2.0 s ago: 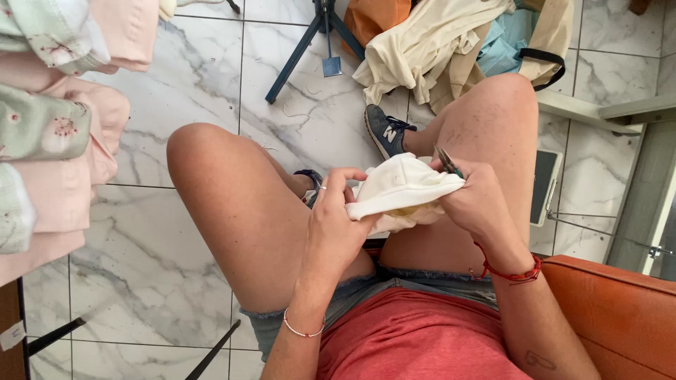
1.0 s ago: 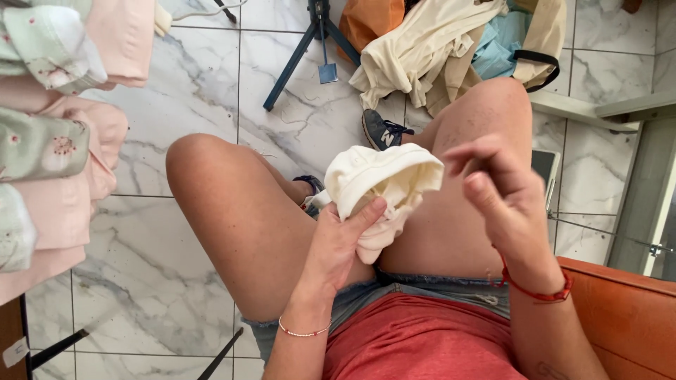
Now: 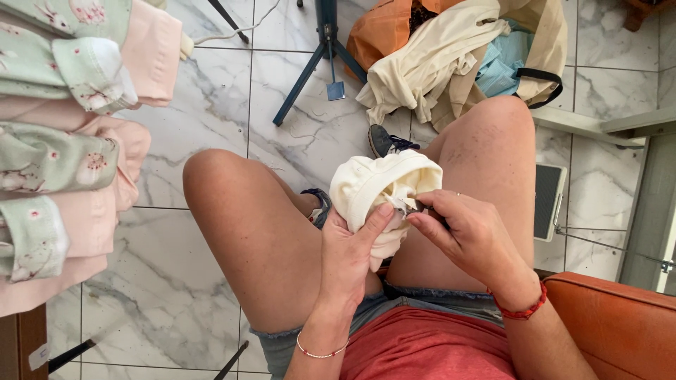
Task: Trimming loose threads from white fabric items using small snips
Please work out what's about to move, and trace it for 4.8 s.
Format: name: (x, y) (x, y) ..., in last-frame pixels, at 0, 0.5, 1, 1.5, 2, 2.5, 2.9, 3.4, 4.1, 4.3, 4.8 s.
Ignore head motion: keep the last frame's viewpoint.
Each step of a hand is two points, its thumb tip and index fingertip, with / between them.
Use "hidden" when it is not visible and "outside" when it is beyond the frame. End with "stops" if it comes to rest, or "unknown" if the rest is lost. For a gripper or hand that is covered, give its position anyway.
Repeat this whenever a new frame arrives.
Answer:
cream baby shirt with cartoon print: (380, 198) (387, 201) (376, 202) (375, 206) (393, 219) (373, 212) stops
green-handled thread snips: (429, 211) (445, 217) (561, 166) (438, 197) (435, 201) (424, 209) (426, 211) (424, 213) (424, 216) (422, 210) (418, 212)
left hand: (391, 199)/(376, 183) (396, 200)/(385, 185) (375, 202)/(370, 181) (385, 223)/(375, 200) (391, 219)/(394, 211) (392, 205)/(378, 235) (392, 205)/(373, 239) (392, 209)/(378, 240) (374, 202)/(367, 229) (386, 206)/(373, 236) (396, 209)/(375, 242)
right hand: (416, 211)/(415, 207) (401, 229)/(411, 193) (532, 138)/(535, 149) (401, 196)/(401, 184) (400, 210)/(407, 200) (396, 222)/(400, 214) (396, 221)/(401, 214) (398, 218)/(404, 213) (402, 222)/(402, 218) (395, 219)/(400, 209) (398, 224)/(402, 217)

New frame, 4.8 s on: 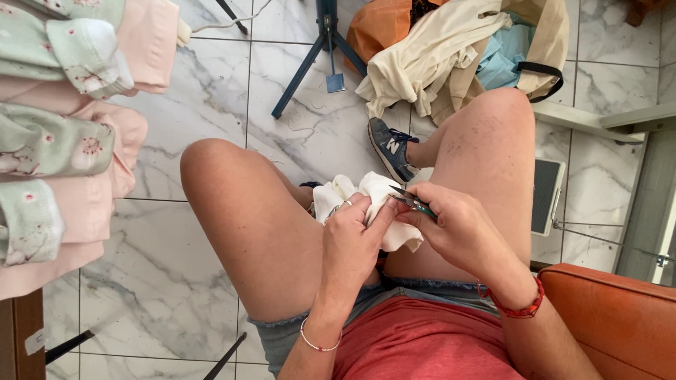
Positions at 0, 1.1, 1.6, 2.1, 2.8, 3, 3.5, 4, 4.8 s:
cream baby shirt with cartoon print: (374, 205) (376, 186) (380, 190) (382, 188) (381, 190) (392, 202) (379, 189) (382, 197) (372, 193)
green-handled thread snips: (415, 203) (420, 214) (418, 214) (425, 218) (418, 218) (442, 200) (422, 218) (425, 206) (415, 213)
left hand: (393, 199)/(372, 232) (394, 202)/(378, 186) (396, 207)/(383, 193) (397, 203)/(380, 187) (398, 202)/(383, 187) (402, 208)/(384, 191) (400, 203)/(381, 188) (398, 210)/(381, 192) (393, 211)/(378, 197)
right hand: (395, 214)/(400, 207) (409, 203)/(403, 197) (410, 202)/(405, 196) (420, 201)/(411, 203) (410, 207)/(407, 203) (424, 190)/(423, 189) (413, 208)/(410, 205) (412, 198)/(414, 189) (409, 205)/(404, 202)

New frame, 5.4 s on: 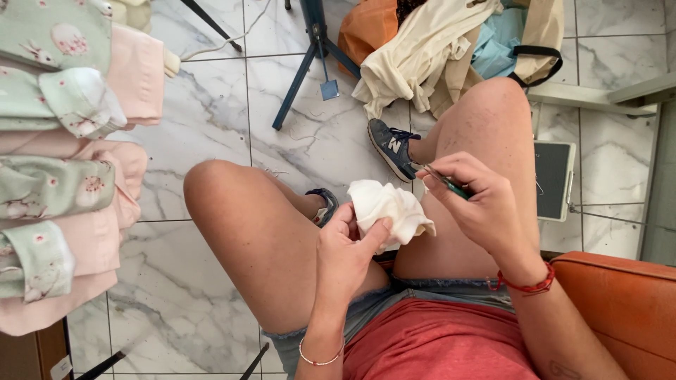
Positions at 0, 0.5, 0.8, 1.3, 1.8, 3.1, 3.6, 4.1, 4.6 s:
cream baby shirt with cartoon print: (388, 213) (381, 211) (374, 204) (364, 198) (367, 199) (375, 199) (365, 213) (385, 193) (387, 201)
green-handled thread snips: (446, 183) (469, 174) (439, 200) (401, 221) (405, 212) (433, 189) stops
left hand: (388, 219)/(376, 203) (374, 209)/(368, 195) (362, 200)/(355, 199) (373, 202)/(359, 205) (390, 211)/(364, 199) (400, 230)/(373, 205) (361, 238)/(334, 255) (389, 228)/(380, 222) (387, 225)/(389, 218)
right hand: (419, 176)/(418, 177) (452, 188)/(441, 190) (403, 197)/(406, 194) (400, 208)/(396, 206) (400, 213)/(400, 203) (400, 202)/(416, 212) (403, 207)/(421, 213) (395, 208)/(411, 219) (399, 206)/(406, 208)

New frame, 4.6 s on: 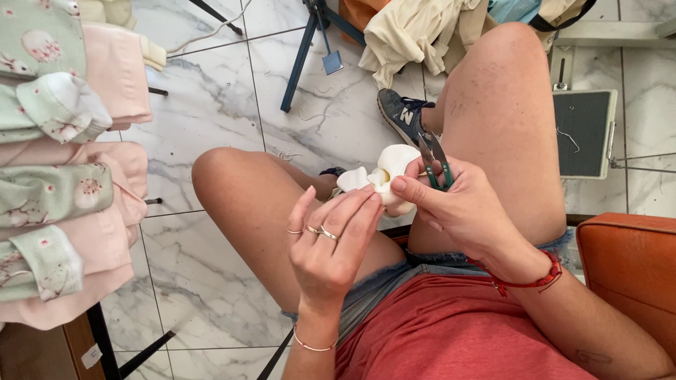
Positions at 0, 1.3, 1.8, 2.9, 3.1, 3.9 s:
cream baby shirt with cartoon print: (382, 177) (382, 179) (380, 166) stops
green-handled thread snips: (435, 163) (432, 170) (439, 166) (432, 165) (429, 169) (420, 172)
left hand: (381, 203)/(381, 196) (332, 174)/(336, 171) (380, 191)/(378, 188) (378, 195)/(372, 189) (375, 192)/(374, 188) (373, 189)/(373, 192)
right hand: (397, 181)/(406, 183) (385, 200)/(415, 183) (385, 193)/(419, 181) (384, 191)/(421, 182) (382, 194)/(419, 187) (386, 193)/(412, 186)

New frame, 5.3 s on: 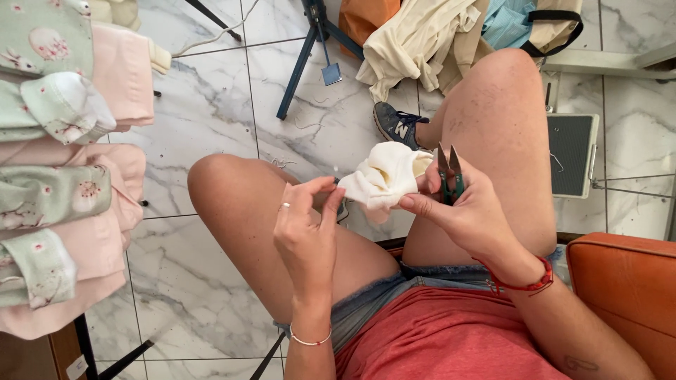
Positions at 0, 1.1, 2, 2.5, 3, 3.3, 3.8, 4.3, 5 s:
cream baby shirt with cartoon print: (384, 179) (415, 183) (424, 184) (434, 193) (432, 187) (418, 187) (427, 188) (445, 187) (440, 186)
green-handled thread snips: (450, 176) (480, 188) (446, 199) (449, 201) (480, 198) (494, 178) (483, 210) (482, 217) (456, 237)
left hand: (341, 190)/(331, 181) (404, 231)/(400, 169) (404, 199)/(399, 196) (388, 203)/(404, 211) (373, 200)/(383, 192) (378, 204)/(382, 190) (366, 202)/(377, 197) (446, 248)/(431, 218) (415, 228)/(414, 240)
right hand: (403, 196)/(433, 192) (438, 211)/(439, 189) (424, 192)/(421, 182) (437, 212)/(437, 224) (424, 209)/(433, 200) (474, 176)/(453, 192) (435, 214)/(436, 211) (438, 229)/(445, 230) (447, 245)/(479, 258)

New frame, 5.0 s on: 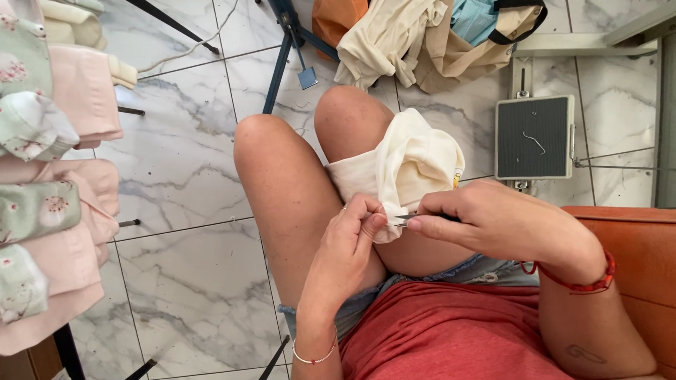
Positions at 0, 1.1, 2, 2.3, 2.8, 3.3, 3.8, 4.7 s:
cream baby shirt with cartoon print: (401, 171) (400, 174) (353, 184) (355, 159) (350, 155) (348, 154) (348, 160) (353, 162)
green-handled thread snips: (423, 218) (476, 125) (439, 173) (448, 158) (445, 155) (432, 169) (425, 178) (419, 169)
left hand: (380, 213)/(381, 225) (176, 268)/(147, 261) (300, 179)/(245, 159) (441, 222)/(390, 198) (424, 214)/(355, 192) (413, 210)/(399, 188) (358, 200)/(366, 189) (358, 192)/(363, 183)
right hand: (413, 227)/(446, 237) (447, 140)/(474, 141) (394, 196)/(438, 184) (407, 162)/(444, 163) (400, 178)/(445, 174) (385, 195)/(402, 179) (409, 181)/(395, 163) (405, 169)/(415, 201)

